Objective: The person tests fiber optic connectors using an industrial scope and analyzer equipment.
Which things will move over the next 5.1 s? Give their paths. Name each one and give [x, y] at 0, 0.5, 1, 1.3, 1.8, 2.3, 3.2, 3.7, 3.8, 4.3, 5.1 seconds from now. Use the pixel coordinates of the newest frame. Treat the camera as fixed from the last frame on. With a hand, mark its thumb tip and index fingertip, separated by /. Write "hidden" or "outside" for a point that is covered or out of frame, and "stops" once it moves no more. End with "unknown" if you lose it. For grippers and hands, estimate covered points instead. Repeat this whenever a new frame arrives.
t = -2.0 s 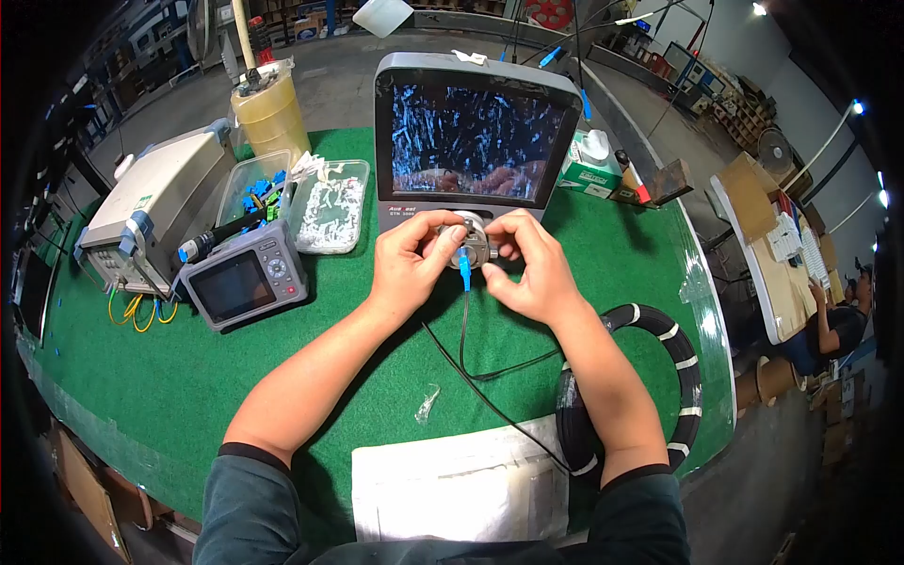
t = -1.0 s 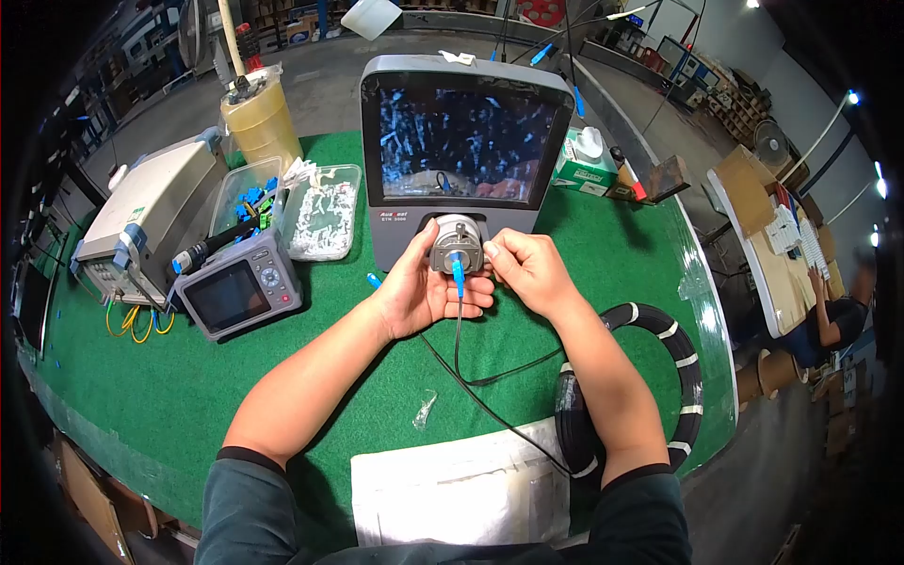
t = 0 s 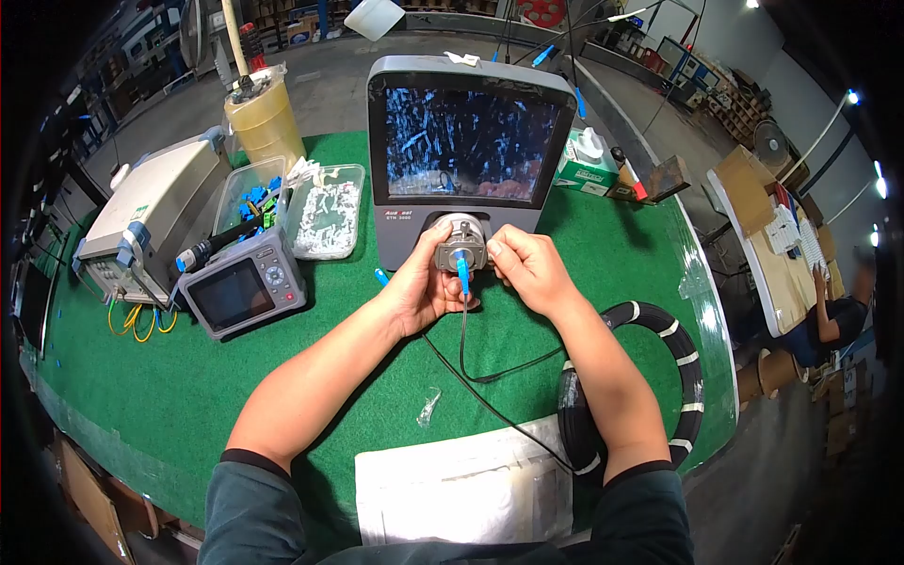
left hand: [437, 221]/[469, 260] [429, 222]/[478, 256] [426, 222]/[469, 259] [431, 219]/[493, 246] [431, 219]/[483, 241] stops
right hand: [488, 247]/[496, 259] [484, 262]/[480, 228] [478, 270]/[482, 234] [469, 279]/[470, 225] [468, 265]/[476, 227] [462, 268]/[468, 220] [459, 261]/[479, 227] [475, 265]/[469, 225] stops

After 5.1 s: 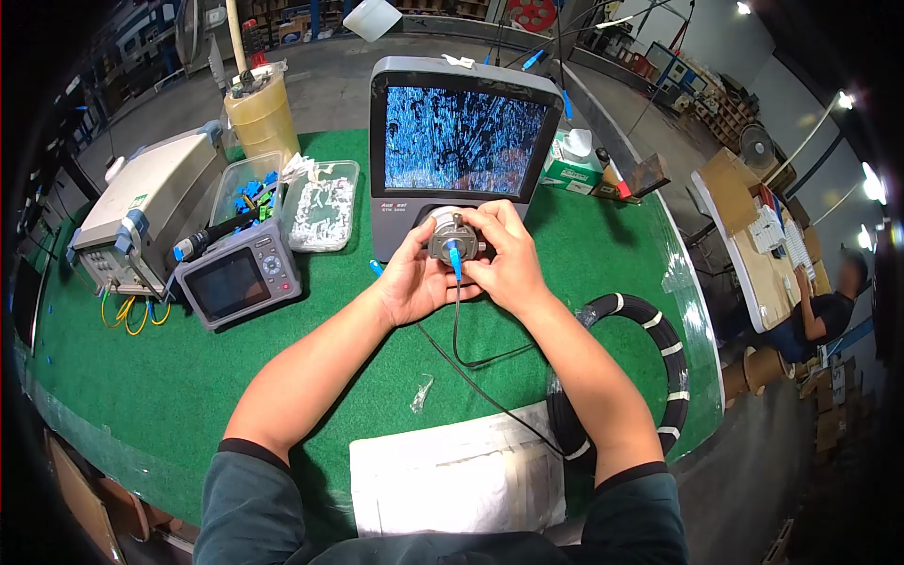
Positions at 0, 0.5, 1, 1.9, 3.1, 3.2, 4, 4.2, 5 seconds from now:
blue fiber connector on black cable: [455, 260] [455, 260] [455, 260] [421, 379] [447, 503] [447, 506] [443, 504] [440, 499] [465, 469]
right hand: [469, 259]/[460, 214] [468, 259]/[461, 215] [466, 262]/[466, 217] [442, 399]/[419, 374] [464, 510]/[466, 500] [464, 509]/[464, 501] [462, 505]/[462, 499] [458, 502]/[461, 496] [443, 481]/[438, 466]

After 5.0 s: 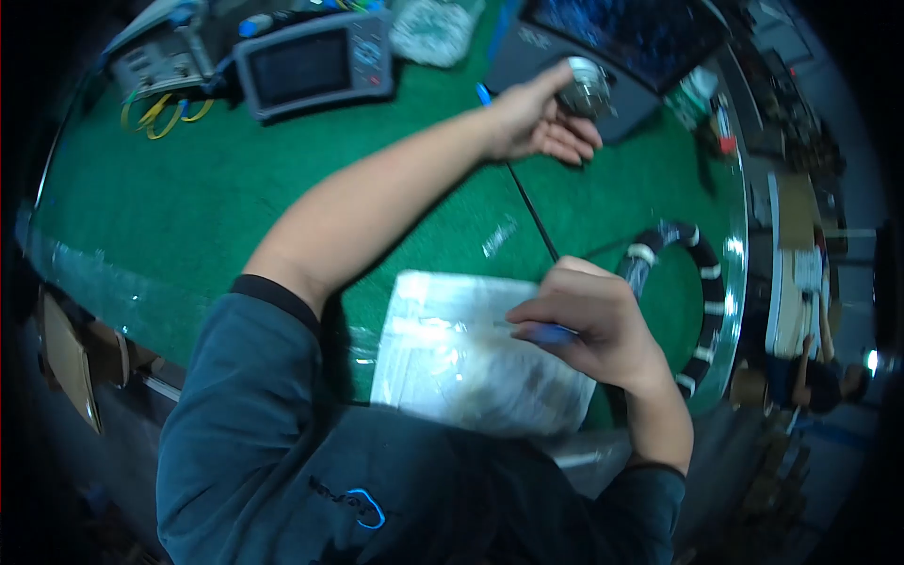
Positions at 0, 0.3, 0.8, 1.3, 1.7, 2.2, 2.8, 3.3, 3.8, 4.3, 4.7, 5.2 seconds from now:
blue fiber connector on black cable: [548, 335] [533, 177] [472, 222] [487, 221] [487, 220] [536, 112] [573, 101] [570, 119] [571, 129] [571, 140] [572, 132] [575, 122]
gray handheld fiber tester: [315, 65] [315, 65] [324, 68] [329, 69] [328, 79] [383, 98] [477, 123] [480, 126] [490, 130] [497, 140] [496, 139] [482, 139]
left hand: [564, 67]/[596, 120] [517, 124]/[515, 121] [276, 74]/[237, 66] [247, 67]/[248, 58] [224, 66]/[264, 63] [306, 47]/[318, 46] [552, 58]/[520, 48] [561, 67]/[518, 58] [580, 85]/[532, 65] [593, 111]/[550, 76] [591, 114]/[549, 78] [560, 115]/[522, 69]
right hand: [517, 343]/[519, 323] [517, 244]/[516, 229] [507, 251]/[508, 238] [506, 249]/[510, 234] [507, 250]/[511, 235] [529, 180]/[520, 149] [584, 126]/[569, 128] [584, 142]/[593, 130] [585, 166]/[593, 146] [587, 176]/[592, 150] [579, 166]/[584, 135] [562, 140]/[568, 113]

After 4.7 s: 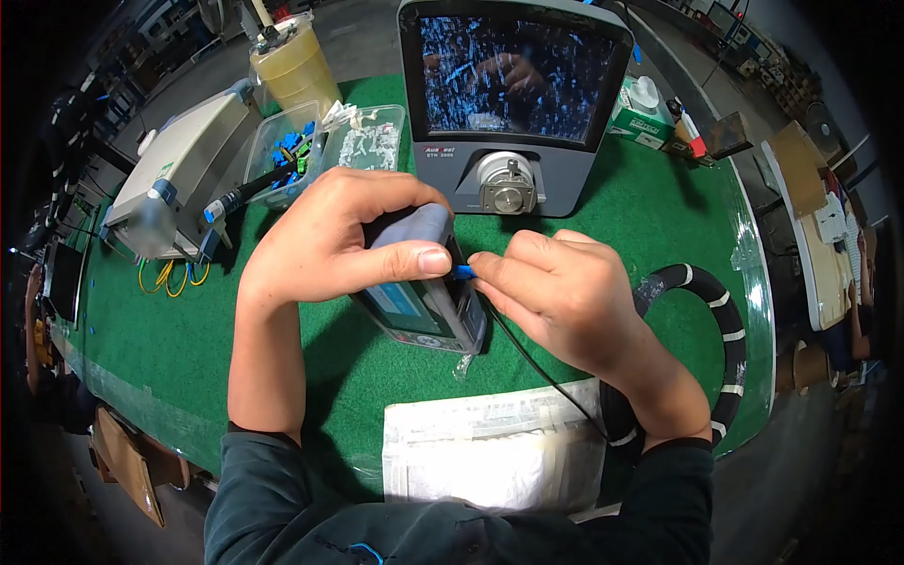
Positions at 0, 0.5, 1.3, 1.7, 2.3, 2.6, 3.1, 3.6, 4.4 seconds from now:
blue fiber connector on black cable: [465, 271] [462, 264] [472, 208] [487, 201] [481, 206] stops
gray handheld fiber tester: [420, 282] [411, 290] [491, 289] [512, 268] [508, 270] [503, 275] stops
left hand: [446, 271]/[434, 217] [432, 272]/[410, 215] [412, 200]/[452, 226] [430, 203]/[466, 210] [421, 208]/[455, 219] [419, 218]/[447, 221] [422, 237]/[442, 208] [428, 231]/[444, 205] [450, 259]/[445, 208]
right hand: [493, 293]/[480, 266] [461, 279]/[464, 245] [566, 203]/[553, 189] [559, 177]/[548, 179] [584, 211]/[570, 202] [573, 268]/[588, 221] [543, 272]/[576, 219] [530, 298]/[582, 209] [550, 286]/[592, 206]

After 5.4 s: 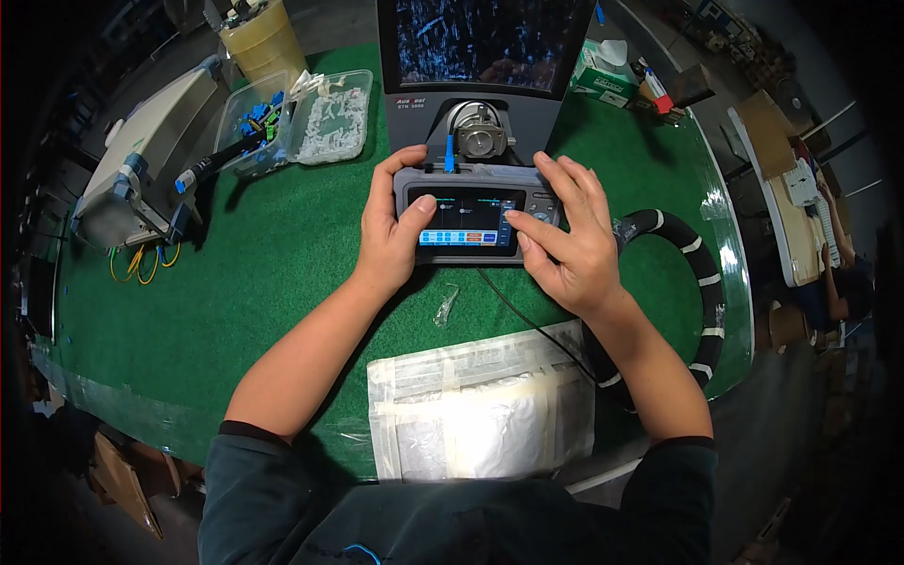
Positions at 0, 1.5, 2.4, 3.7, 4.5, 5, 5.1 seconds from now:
left hand: [431, 198]/[418, 153] [438, 215]/[419, 150] [443, 214]/[420, 155] [443, 213]/[421, 155] [446, 209]/[421, 157] [435, 192]/[421, 158] [420, 183]/[421, 157]
right hand: [528, 239]/[516, 218] [510, 249]/[493, 216] [508, 254]/[489, 224] [512, 250]/[494, 219] [514, 248]/[499, 217] [528, 233]/[520, 202] [527, 231]/[522, 192]

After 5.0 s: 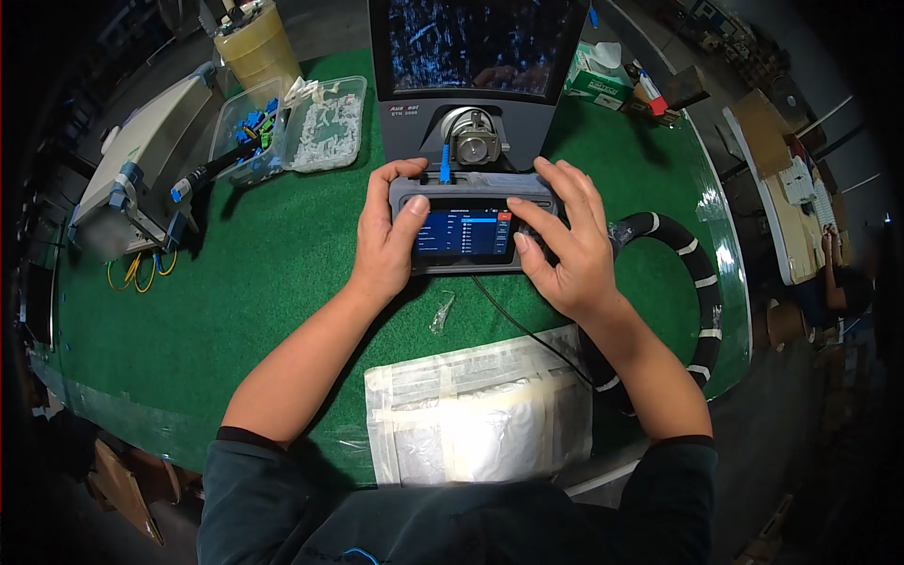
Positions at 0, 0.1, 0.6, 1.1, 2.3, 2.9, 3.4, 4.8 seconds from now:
left hand: [429, 200]/[415, 166] [414, 191]/[415, 164] [389, 170]/[394, 142] [636, 523]/[647, 515] [568, 412]/[599, 359] [482, 121]/[470, 99] [483, 122]/[480, 103] [474, 123]/[475, 104]
right hand: [523, 239]/[514, 209] [522, 237]/[516, 198] [532, 228]/[542, 179] [533, 227]/[543, 178] [542, 208]/[548, 171] [511, 131]/[507, 128] [505, 143]/[502, 144] [503, 144]/[504, 156]

